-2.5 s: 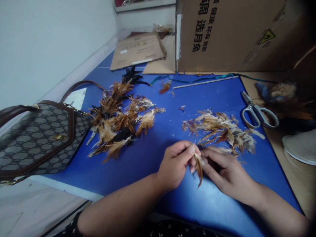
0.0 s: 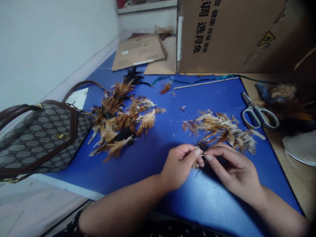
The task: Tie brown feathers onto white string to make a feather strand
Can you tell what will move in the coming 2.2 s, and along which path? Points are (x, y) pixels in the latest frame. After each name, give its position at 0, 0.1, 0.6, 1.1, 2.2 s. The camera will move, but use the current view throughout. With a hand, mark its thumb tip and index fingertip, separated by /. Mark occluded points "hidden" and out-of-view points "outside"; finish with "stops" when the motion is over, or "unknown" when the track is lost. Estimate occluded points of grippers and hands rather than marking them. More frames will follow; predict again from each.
small bunch of brown feathers: (198, 161) (200, 159) (200, 159) (190, 159) (205, 165)
left hand: (202, 150)/(202, 158) (205, 152)/(204, 163) (204, 154)/(204, 165) (194, 144)/(197, 151) (204, 153)/(203, 155)
right hand: (208, 157)/(206, 159) (208, 157)/(207, 158) (209, 157)/(202, 148) (211, 161)/(206, 159) (210, 157)/(211, 164)

